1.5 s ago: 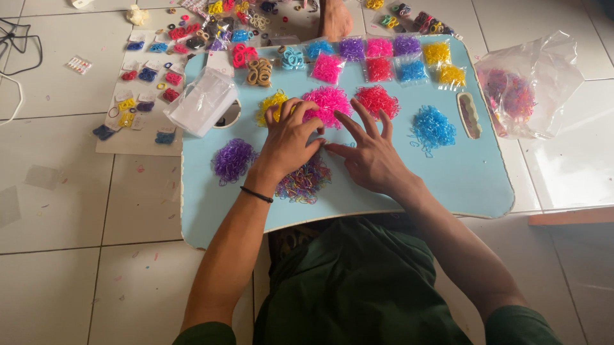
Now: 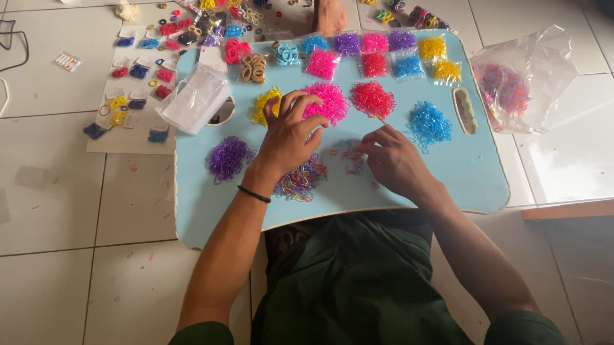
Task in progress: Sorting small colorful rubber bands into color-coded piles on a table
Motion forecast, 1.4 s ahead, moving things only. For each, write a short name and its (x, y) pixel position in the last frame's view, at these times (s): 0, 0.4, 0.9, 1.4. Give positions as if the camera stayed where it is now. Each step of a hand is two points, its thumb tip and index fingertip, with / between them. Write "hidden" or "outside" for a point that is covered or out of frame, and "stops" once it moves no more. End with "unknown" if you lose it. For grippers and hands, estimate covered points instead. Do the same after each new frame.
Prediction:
small blue rubber band: (343, 143) (343, 143) (351, 142) (395, 130)
right hand: (367, 156)/(357, 152) (363, 161)/(351, 157) (365, 149)/(354, 152) (406, 139)/(399, 139)

